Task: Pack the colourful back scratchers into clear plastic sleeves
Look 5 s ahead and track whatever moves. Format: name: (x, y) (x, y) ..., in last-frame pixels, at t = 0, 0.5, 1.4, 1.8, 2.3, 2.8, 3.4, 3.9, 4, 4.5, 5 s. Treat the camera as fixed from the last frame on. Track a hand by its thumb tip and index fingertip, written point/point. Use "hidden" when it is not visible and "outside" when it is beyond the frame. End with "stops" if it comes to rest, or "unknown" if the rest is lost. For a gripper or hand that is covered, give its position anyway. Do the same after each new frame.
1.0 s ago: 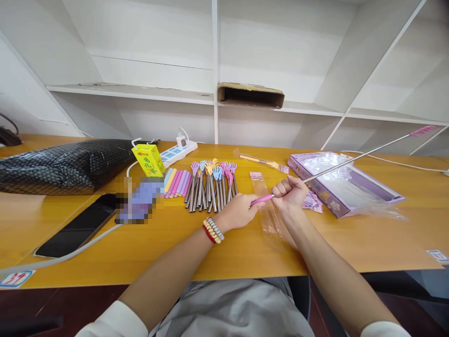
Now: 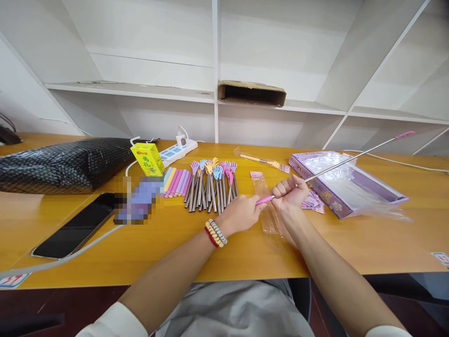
pink telescopic back scratcher: (332, 168) (330, 164) (311, 184) (306, 180) (304, 178) (288, 188) (270, 180) (261, 178) (260, 178) (251, 185) (250, 190)
pink handle grip: (264, 200) (260, 198) hidden hidden hidden hidden (228, 190) (220, 183) (218, 182) (228, 188) (233, 188)
left hand: (266, 204)/(258, 207) (261, 201)/(254, 202) (235, 190)/(236, 190) (252, 198)/(248, 202) (251, 195)/(245, 199) (257, 200)/(250, 204) (239, 190)/(230, 198) (229, 183)/(225, 185) (229, 183)/(222, 184) (229, 189)/(224, 191) (232, 192)/(228, 194)
right hand: (294, 175)/(294, 191) (286, 179)/(284, 191) (319, 175)/(314, 186) (284, 177)/(284, 192) (297, 173)/(290, 176) (296, 171)/(293, 190) (322, 168)/(316, 165) (289, 172)/(289, 172) (288, 171)/(289, 178) (269, 178)/(270, 185) (261, 183)/(261, 190)

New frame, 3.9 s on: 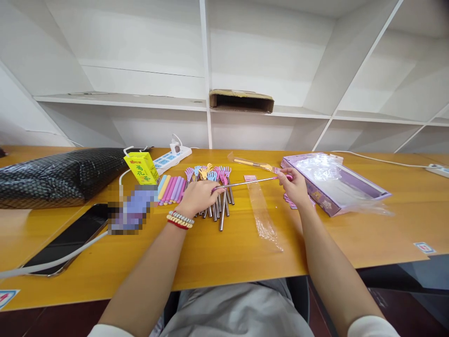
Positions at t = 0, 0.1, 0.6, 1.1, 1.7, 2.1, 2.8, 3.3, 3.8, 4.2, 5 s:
pink telescopic back scratcher: (254, 182) (253, 182) (245, 189) (243, 194) (247, 188) (254, 181) (254, 185) (258, 183) (267, 190) (284, 188) (277, 185)
pink handle grip: (214, 189) (212, 187) (223, 193) (227, 192) (233, 191) (244, 195) (242, 202) (245, 196) (252, 200) (258, 206) (180, 172)
left hand: (223, 189)/(220, 191) (223, 188)/(216, 189) (223, 194)/(219, 196) (226, 197)/(223, 199) (231, 193)/(226, 192) (244, 202)/(243, 196) (249, 204)/(245, 203) (243, 201)/(242, 202) (254, 203)/(249, 198) (271, 218)/(254, 219) (186, 173)/(182, 175)
right hand: (280, 175)/(280, 175) (279, 174)/(280, 181) (261, 181)/(262, 188) (253, 187)/(254, 194) (262, 178)/(260, 183) (251, 186)/(248, 187) (248, 193)/(248, 187) (254, 187)/(250, 186) (253, 187)/(261, 198) (267, 182)/(281, 196) (279, 170)/(277, 178)

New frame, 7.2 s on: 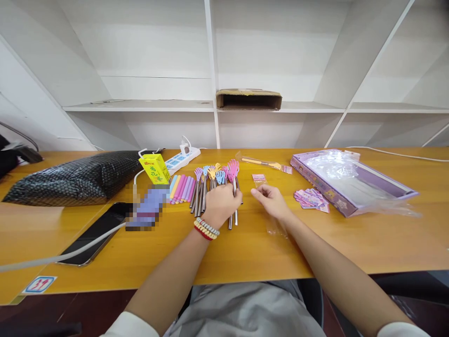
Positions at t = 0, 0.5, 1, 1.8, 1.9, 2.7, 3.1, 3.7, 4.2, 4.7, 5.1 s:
pink telescopic back scratcher: (234, 190) (215, 180) (222, 184) hidden hidden hidden hidden hidden hidden hidden hidden
clear plastic sleeve: (272, 219) (272, 219) (272, 219) (270, 213) (270, 212) (258, 237) (257, 237) (273, 238) (274, 244) (244, 246) (250, 250)
pink label card: (259, 177) (259, 177) (259, 177) (260, 177) (260, 177) (253, 185) (257, 189) (257, 191) (254, 194) (259, 198) (275, 180)
left hand: (237, 190)/(231, 195) (219, 183)/(215, 187) (227, 188)/(221, 190) (236, 195)/(231, 194) (237, 195)/(232, 195) (255, 199)/(254, 205) (252, 194)/(248, 184) (253, 198)/(256, 184) (251, 200)/(255, 185) (252, 198)/(254, 183) (250, 197)/(250, 182)
right hand: (253, 191)/(258, 199) (253, 195)/(256, 200) (254, 195)/(257, 200) (259, 199)/(269, 189) (259, 199)/(268, 186) (259, 195)/(258, 181) (257, 192)/(257, 188) (261, 184)/(262, 194) (256, 196)/(254, 191) (257, 191)/(258, 196) (278, 174)/(279, 181)

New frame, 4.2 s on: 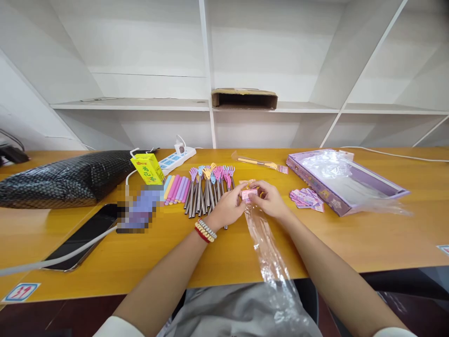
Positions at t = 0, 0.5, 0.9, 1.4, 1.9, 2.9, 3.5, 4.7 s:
clear plastic sleeve: (267, 245) (237, 248) (243, 251) (251, 245) (262, 244) (242, 212) (243, 208) (377, 119)
pink label card: (249, 195) (253, 199) (270, 180) (257, 193) (254, 196) (301, 155) (316, 190) (325, 226)
left hand: (246, 201)/(251, 185) (247, 198)/(249, 183) (245, 197)/(245, 182) (243, 194)/(244, 183) (244, 193)/(245, 183) (246, 199)/(248, 183) (243, 198)/(247, 184) (255, 209)/(257, 186)
right hand: (251, 196)/(249, 191) (253, 191)/(254, 196) (273, 174)/(275, 181) (257, 185)/(256, 192) (253, 188)/(257, 196) (314, 149)/(309, 160) (319, 186)/(325, 193) (370, 110)/(408, 82)

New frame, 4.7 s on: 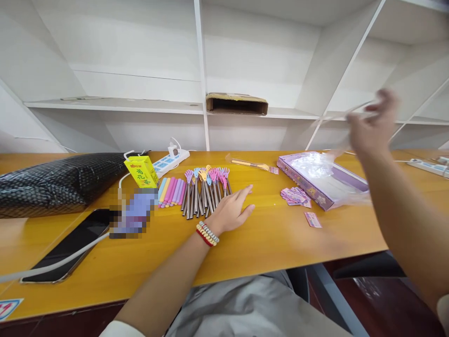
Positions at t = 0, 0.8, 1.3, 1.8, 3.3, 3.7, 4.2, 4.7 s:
yellow back scratcher: (251, 165) (251, 165) (251, 165) (251, 165) (245, 148) (249, 206) (245, 206) (243, 195)
clear plastic sleeve with pink header: (254, 165) (254, 165) (254, 165) (254, 165) (243, 147) (246, 204) (242, 203) (242, 191)
left hand: (252, 207)/(253, 186) (249, 208)/(253, 198) (245, 205)/(248, 198) (240, 204)/(242, 199) (240, 202)/(241, 196) (244, 192)/(246, 197) (252, 205)/(249, 198) (249, 200)/(247, 194)

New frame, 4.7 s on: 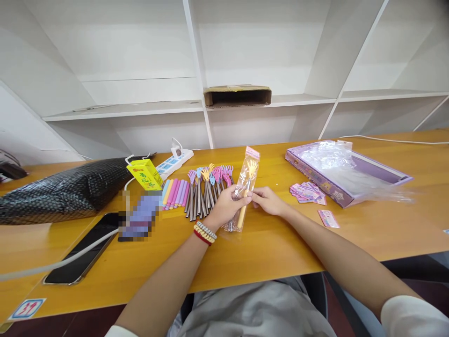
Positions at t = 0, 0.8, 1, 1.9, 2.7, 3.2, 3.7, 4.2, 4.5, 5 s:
yellow back scratcher: (246, 194) (233, 178) (224, 176) (219, 185) (232, 185) (258, 172) (254, 171) (246, 183) (255, 181) (258, 184)
clear plastic sleeve with pink header: (245, 190) (228, 175) (218, 172) (206, 182) (203, 181) (194, 177) (225, 182) (229, 193) (236, 206) (240, 227)
left hand: (252, 199)/(250, 192) (242, 188)/(235, 179) (236, 183)/(231, 178) (231, 180)/(229, 178) (221, 177)/(222, 178) (201, 174)/(205, 175) (242, 188)/(242, 188) (232, 183)/(229, 181) (239, 189)/(238, 184) (253, 207)/(256, 204)
right hand: (248, 195)/(253, 205) (247, 214)/(242, 189) (248, 206)/(247, 189) (252, 194)/(247, 189) (257, 193)/(255, 191) (276, 178)/(274, 177) (250, 200)/(254, 193) (250, 197)/(255, 205) (259, 186)/(267, 197) (265, 175)/(261, 178)

